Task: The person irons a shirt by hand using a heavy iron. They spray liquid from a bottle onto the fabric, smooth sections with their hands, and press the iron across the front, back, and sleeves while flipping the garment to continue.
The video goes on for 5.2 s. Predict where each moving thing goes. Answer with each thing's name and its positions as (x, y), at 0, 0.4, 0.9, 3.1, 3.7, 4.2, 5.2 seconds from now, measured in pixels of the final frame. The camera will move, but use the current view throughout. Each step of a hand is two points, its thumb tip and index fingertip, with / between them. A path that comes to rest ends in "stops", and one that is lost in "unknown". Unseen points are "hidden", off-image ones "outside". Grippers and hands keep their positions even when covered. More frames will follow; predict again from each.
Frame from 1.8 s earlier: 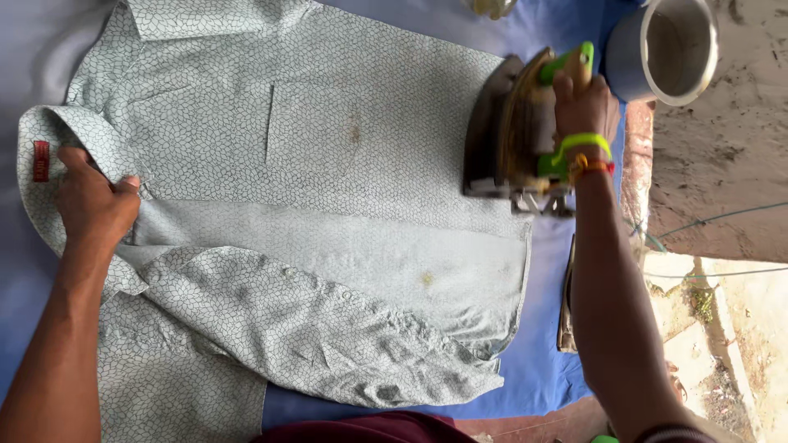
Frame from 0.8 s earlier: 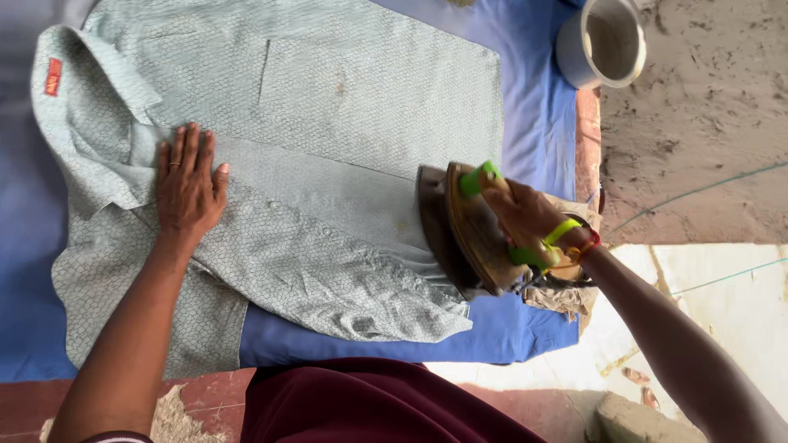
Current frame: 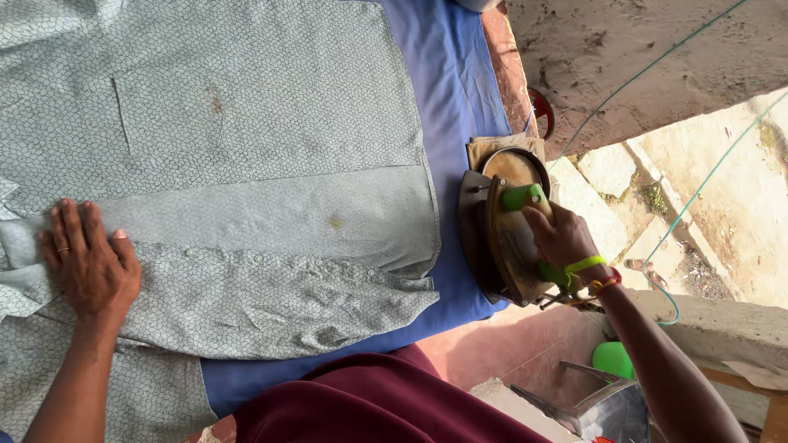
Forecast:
heavy brass iron with green and wood handle: (508, 239) (511, 190) stops
pale green patterned short-sleeved shirt: (209, 209) (209, 209) (233, 205) (219, 215) (221, 192) (225, 196) (254, 191)
left hand: (119, 230)/(88, 212) (127, 228)/(85, 203) outside (50, 185)/(34, 169) (192, 291)/(202, 281) (194, 325)/(185, 323) (40, 307)/(41, 331)
right hand: (528, 209)/(533, 226) (545, 146)/(545, 172) (410, 171)/(412, 149) (422, 102)/(438, 91) (435, 239)/(441, 253) (431, 260)/(443, 250) (363, 198)/(385, 166)

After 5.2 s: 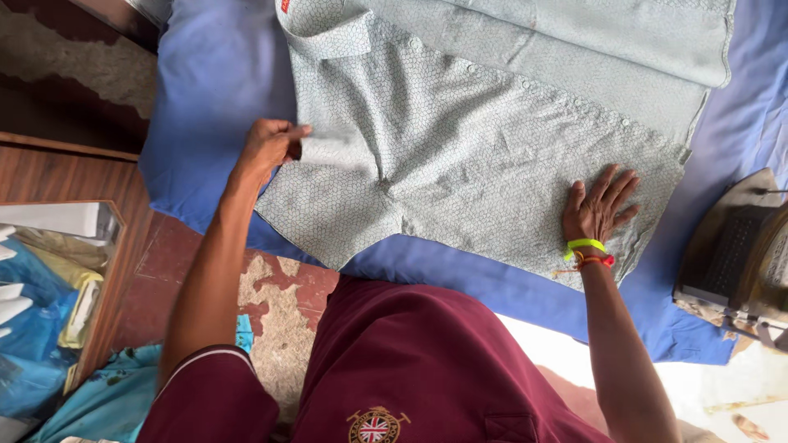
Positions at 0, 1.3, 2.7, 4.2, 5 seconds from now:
pale green patterned short-sleeved shirt: (486, 123) (458, 122) (466, 118) (466, 105) (469, 106)
left hand: (308, 125)/(296, 143) (351, 25)/(339, 9) (397, 197)/(403, 203) (474, 123)/(459, 74) (424, 78)/(417, 61)
right hand: (577, 182)/(616, 164) (652, 148)/(680, 134) (609, 268)/(605, 278) (580, 153)/(628, 123) (702, 225)/(742, 204)

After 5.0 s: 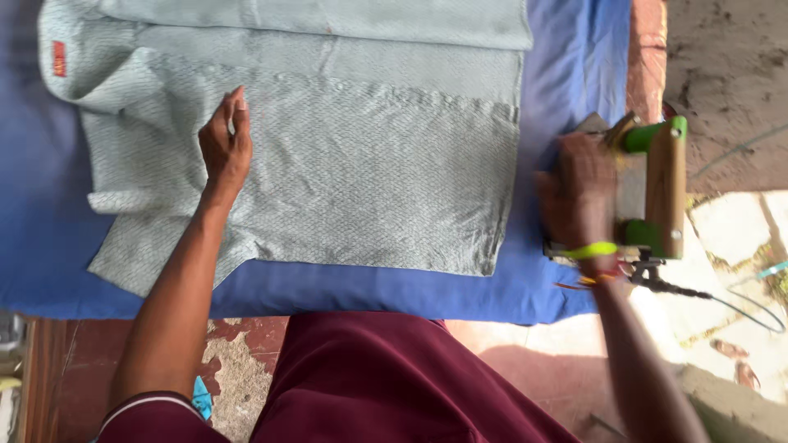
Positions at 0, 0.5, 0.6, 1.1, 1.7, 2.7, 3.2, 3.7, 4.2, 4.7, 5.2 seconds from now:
heavy brass iron with green and wood handle: (622, 191) (614, 189) (603, 194) (374, 227) (269, 169) (172, 121) (160, 143) (100, 124) (144, 134) (258, 131) (260, 124)
pale green patterned short-sleeved shirt: (308, 123) (308, 120) (300, 113) (285, 92) (305, 95) (312, 103) (309, 116) stops
left hand: (243, 108)/(242, 92) (115, 177)/(121, 173) (91, 178)/(98, 175) (100, 126)/(102, 124) (130, 131)/(129, 147) (171, 108)/(153, 106) (169, 93)/(156, 107) (35, 24)/(54, 40) (163, 139)/(153, 115) (271, 139)/(261, 105) (270, 121)/(266, 97)
right hand: (551, 182)/(574, 155) (653, 140)/(649, 165) (628, 146)/(628, 167) (382, 198)/(385, 196) (287, 161)/(299, 130) (171, 102)/(199, 70) (151, 175)/(171, 144) (79, 132)/(95, 110) (452, 157)/(476, 123) (455, 154)/(483, 122) (465, 144)/(483, 107)

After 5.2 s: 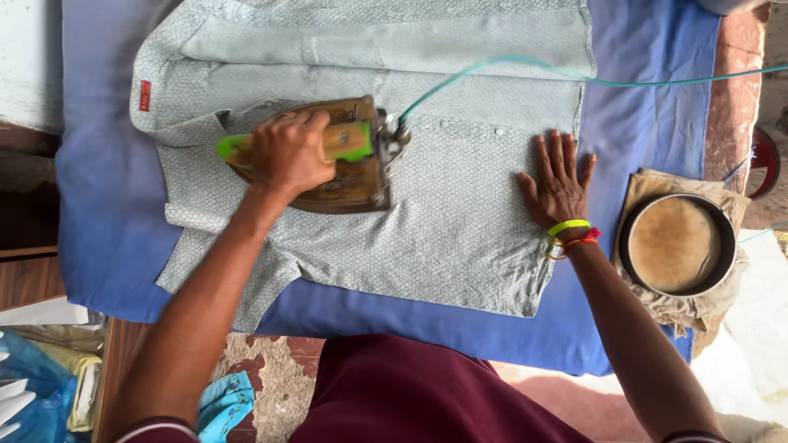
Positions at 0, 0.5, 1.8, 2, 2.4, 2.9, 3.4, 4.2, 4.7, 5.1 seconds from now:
heavy brass iron with green and wood handle: (314, 155) (350, 172) (482, 184) (510, 188) (509, 177) (509, 180) (505, 191) (497, 207) (490, 221) (489, 222)
left hand: (323, 151)/(321, 128) (361, 180)/(358, 151) (508, 202)/(520, 164) (550, 186)/(559, 162) (549, 174)/(554, 147) (533, 164)/(545, 156) (540, 178)/(540, 170) (523, 199)/(527, 189) (514, 218)/(517, 205) (507, 215)/(516, 204)
right hand: (517, 173)/(539, 135) (514, 177)/(537, 137) (589, 180)/(607, 153) (630, 256)/(622, 244) (548, 277)/(551, 282) (547, 265)/(548, 269) (548, 272)/(545, 274) (538, 293)/(531, 302) (539, 304)/(534, 311) (545, 329)/(539, 332)

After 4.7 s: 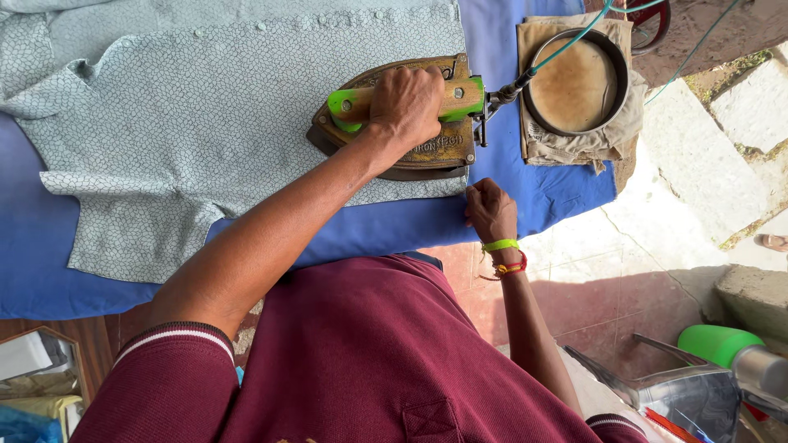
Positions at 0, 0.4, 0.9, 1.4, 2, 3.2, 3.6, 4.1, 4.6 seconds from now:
heavy brass iron with green and wood handle: (400, 118) (399, 120) (390, 121) (394, 120) (410, 96) (283, 181) (229, 177) (210, 167) (210, 171)
pale green patterned short-sleeved shirt: (240, 86) (240, 86) (240, 86) (240, 86) (240, 86) (240, 86) (239, 123) (235, 151) (236, 167)
left hand: (422, 108)/(420, 93) (415, 107)/(419, 92) (422, 140)/(436, 94) (270, 227)/(270, 206) (338, 232)/(325, 192) (231, 235)/(230, 228) (216, 251)/(216, 241) (222, 261)/(213, 264) (104, 198)/(115, 211)
right hand: (470, 187)/(470, 198) (477, 203)/(474, 210) (426, 82)/(427, 69) (388, 101)/(414, 70) (433, 75)/(442, 31) (279, 169)/(294, 145) (219, 160)/(241, 135) (183, 139)/(215, 125) (181, 143)/(218, 115)

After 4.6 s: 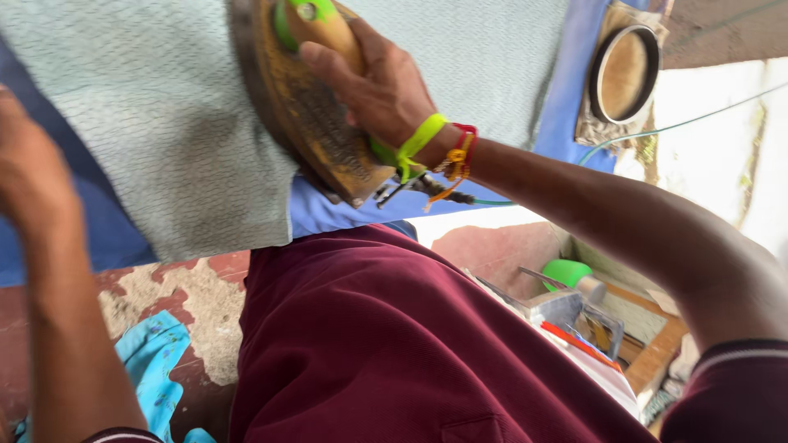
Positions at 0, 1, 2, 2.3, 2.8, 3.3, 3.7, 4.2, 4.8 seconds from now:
heavy brass iron with green and wood handle: (314, 92) (313, 92) (304, 94) (267, 76) (140, 34) (23, 28) (38, 24) (265, 70) (303, 101)
pale green patterned short-sleeved shirt: (283, 80) (283, 80) outside outside outside outside outside outside outside
left hand: (59, 87)/(72, 108) (77, 131)/(77, 158) (45, 91)/(71, 118) (41, 89)/(74, 123) (63, 96)/(91, 121) (70, 97)/(83, 117) (39, 87)/(46, 100) (42, 86)/(39, 92) (37, 98)/(30, 101)
right hand: (307, 49)/(323, 12) (289, 74)/(312, 8) (294, 70)/(289, 19) (249, 73)/(236, 14) (87, 26)/outside outside outside (203, 17)/outside (326, 74)/(329, 58)

